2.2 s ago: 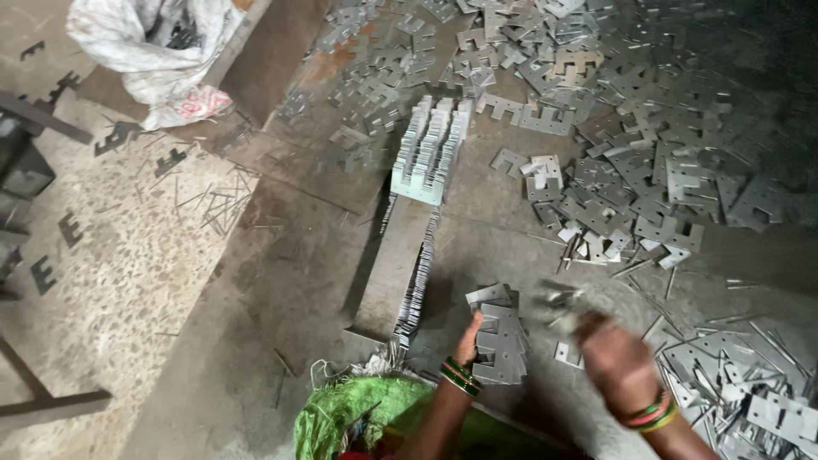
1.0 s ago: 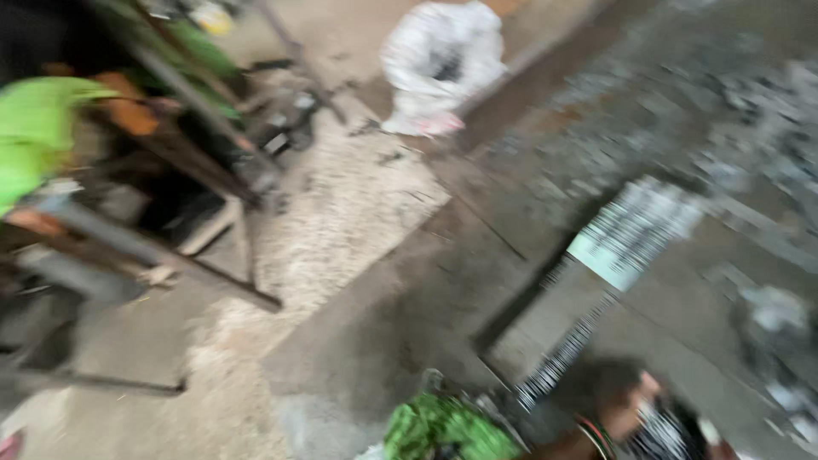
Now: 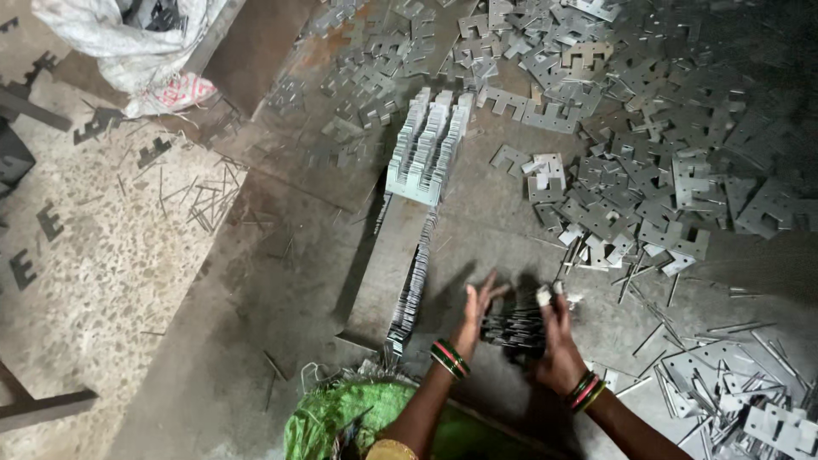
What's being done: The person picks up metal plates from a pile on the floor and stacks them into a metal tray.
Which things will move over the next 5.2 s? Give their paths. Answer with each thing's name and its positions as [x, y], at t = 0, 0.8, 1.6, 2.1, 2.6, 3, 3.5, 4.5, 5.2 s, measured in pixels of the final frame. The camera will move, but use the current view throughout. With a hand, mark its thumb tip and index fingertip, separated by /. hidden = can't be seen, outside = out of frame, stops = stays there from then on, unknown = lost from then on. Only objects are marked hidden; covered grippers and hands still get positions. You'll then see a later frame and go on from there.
stack of E-shaped metal plates: [515, 325] [517, 317] [521, 319] [530, 334] [537, 333] [501, 286] [408, 198] [423, 195] [438, 155]
long row of E-shaped metal plates: [428, 143] [428, 143] [428, 143] [428, 143] [428, 143] [428, 143] [428, 143] [428, 143] [413, 90]
left hand: [470, 284]/[496, 268] [473, 291]/[498, 279] [484, 282]/[507, 271] [494, 305]/[508, 282] [522, 323]/[506, 294] [479, 273]/[473, 246] [395, 183]/[380, 156] [379, 349]/[386, 345] [408, 289]/[401, 272]
right hand: [523, 353]/[546, 291] [536, 343]/[550, 276] [520, 352]/[556, 292] [530, 357]/[555, 309] [551, 353]/[553, 308] [502, 315]/[513, 261] [411, 228]/[408, 179] [415, 217]/[419, 175] [437, 182]/[449, 130]

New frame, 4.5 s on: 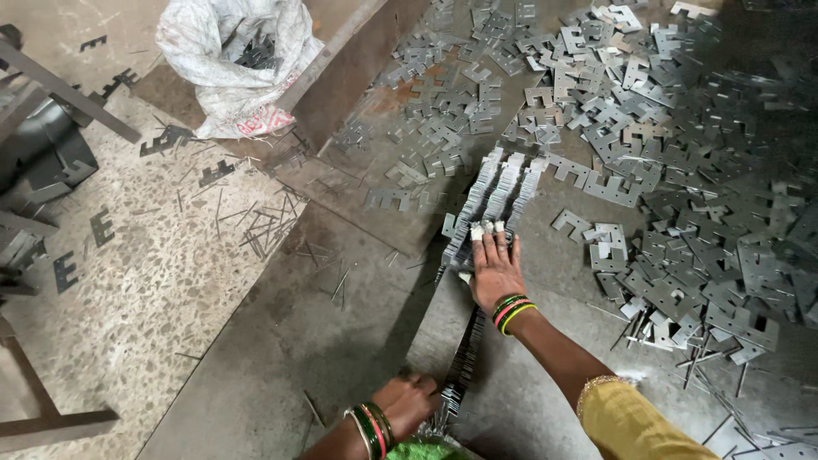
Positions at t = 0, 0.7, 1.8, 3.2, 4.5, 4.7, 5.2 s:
stack of E-shaped metal plates: [476, 253] [490, 214] [495, 207] [500, 212] [493, 222] stops
long row of E-shaped metal plates: [501, 194] [510, 164] [514, 164] [515, 166] stops
left hand: [421, 410]/[427, 406] [460, 348]/[450, 329] [468, 187]/[474, 182] [474, 184]/[471, 174] [495, 127]/[494, 130] [495, 126]/[496, 126] [499, 131]/[499, 120]
right hand: [468, 275]/[477, 234] [492, 242]/[511, 194] [480, 224]/[541, 195] [481, 225]/[539, 199] [555, 147]/[557, 146] [554, 148]/[555, 145] [553, 155]/[561, 138]

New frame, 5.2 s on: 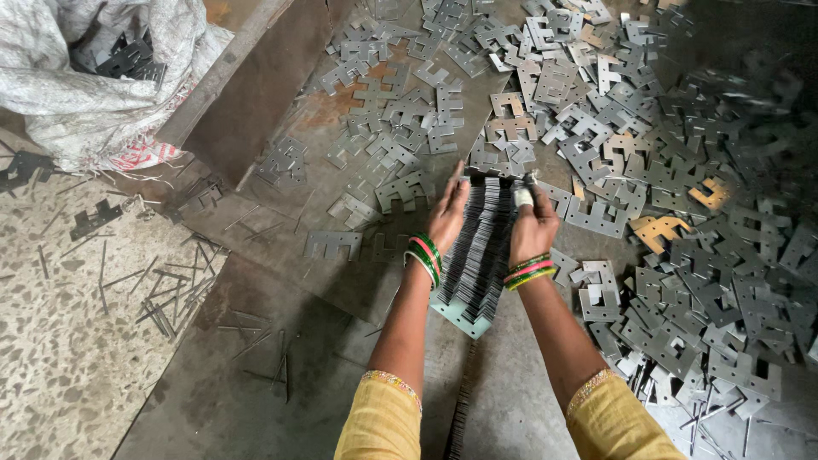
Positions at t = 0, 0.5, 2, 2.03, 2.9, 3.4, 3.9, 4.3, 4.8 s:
long row of E-shaped metal plates: [484, 230] [486, 251] stops
left hand: [462, 182]/[460, 163] [422, 195]/[417, 172] outside outside [657, 407]/[621, 317] [646, 439]/[608, 347] outside/[593, 413] [640, 389]/[603, 358] [627, 355]/[613, 330]
right hand: [524, 204]/[533, 183] [507, 245]/[540, 209] [567, 374]/[549, 326] [591, 378]/[574, 333] [697, 315]/[734, 277] [661, 388]/[688, 346] outside/[710, 416] outside/[693, 418] [713, 431]/[696, 407]

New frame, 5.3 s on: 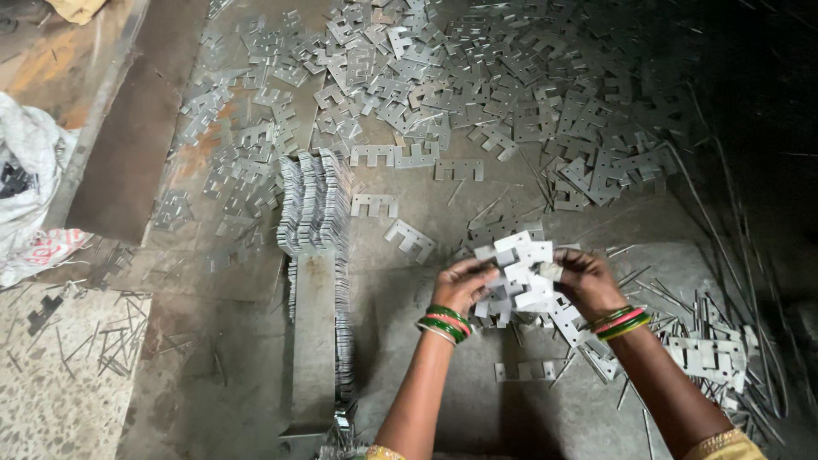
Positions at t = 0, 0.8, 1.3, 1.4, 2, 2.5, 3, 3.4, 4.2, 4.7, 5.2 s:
fanned bunch of E-shaped metal plates: [518, 268] [471, 367] [457, 352] [456, 353] [448, 350] [447, 353] [445, 354] [446, 360] [443, 359] [444, 355] [445, 350]
left hand: [490, 274]/[488, 261] [457, 349]/[473, 348] [449, 339]/[456, 332] [445, 338]/[456, 334] [440, 339]/[440, 330] [442, 342]/[438, 330] [444, 342]/[441, 332] [435, 341]/[437, 335] [427, 335]/[442, 337] [431, 331]/[443, 328] [414, 324]/[445, 329]
right hand: [546, 271]/[544, 262] [503, 389]/[476, 376] [513, 316]/[522, 286] [519, 301]/[524, 282] [495, 276]/[500, 265] [500, 304]/[492, 271] [500, 302]/[494, 280] [478, 293]/[461, 276] [508, 241]/[490, 222] [487, 265]/[458, 256] [497, 310]/[474, 288]

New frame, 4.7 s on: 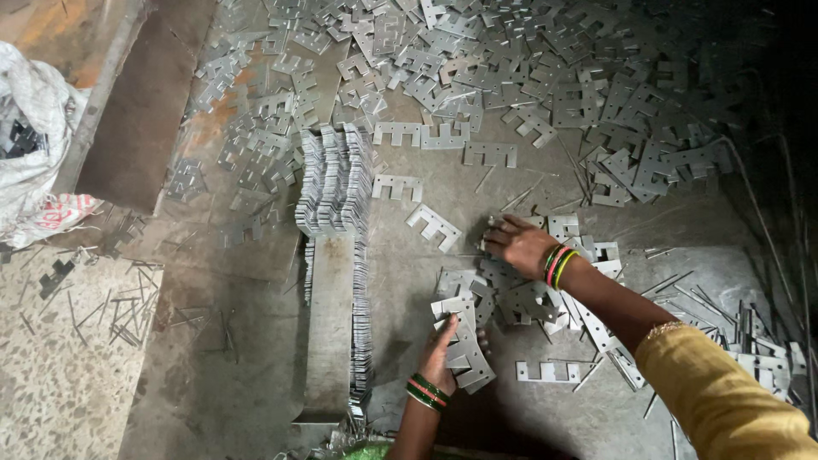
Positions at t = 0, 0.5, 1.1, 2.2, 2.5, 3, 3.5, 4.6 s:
fanned bunch of E-shaped metal plates: [463, 342] [464, 337] [468, 343] [458, 344] [472, 347] [517, 363] [501, 357] [506, 360]
left hand: [451, 317]/[462, 315] [432, 309]/[464, 315] [427, 311]/[471, 316] [411, 316]/[466, 321] [431, 306]/[473, 309] [508, 348]/[513, 345] [500, 341]/[512, 333] [504, 340]/[516, 333]
right hand: [512, 252]/[481, 241] [521, 300]/[498, 276] [527, 284]/[497, 277] [517, 268]/[522, 268] [541, 278]/[512, 263] [597, 318]/[612, 295] [577, 304]/[603, 279] [618, 303]/[619, 295]

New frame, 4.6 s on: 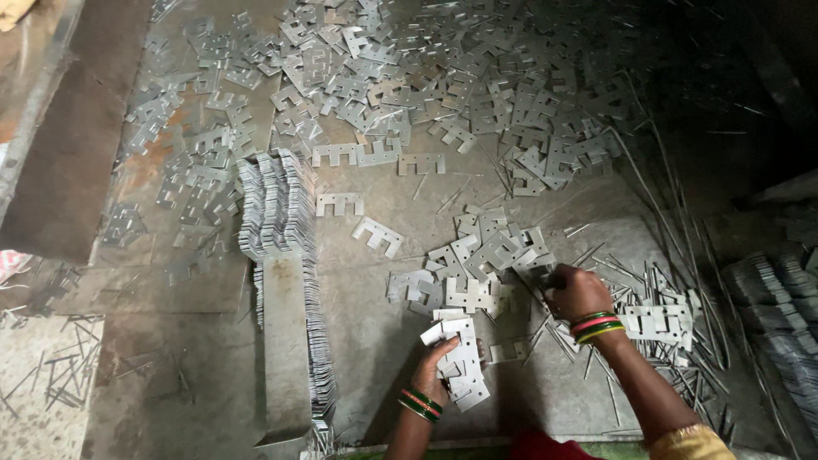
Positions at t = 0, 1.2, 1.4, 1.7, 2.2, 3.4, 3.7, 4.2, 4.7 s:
fanned bunch of E-shaped metal plates: [458, 358] [479, 362] [473, 358] [468, 359] [458, 357] [443, 352] [439, 356] [431, 353] [429, 355]
left hand: [453, 339]/[464, 331] [455, 334]/[471, 332] [458, 337]/[469, 334] [460, 343]/[466, 332] [448, 342]/[455, 334] [435, 353]/[440, 340] [420, 345]/[438, 337] [406, 341]/[430, 333] [410, 342]/[431, 333]
right hand: [550, 289]/[550, 282] [537, 319]/[521, 301] [551, 291]/[560, 269] [565, 287]/[571, 274] [507, 316]/[496, 302] [520, 259]/[511, 257] [485, 306]/[473, 284] [472, 304]/[466, 280] [482, 304]/[477, 286]

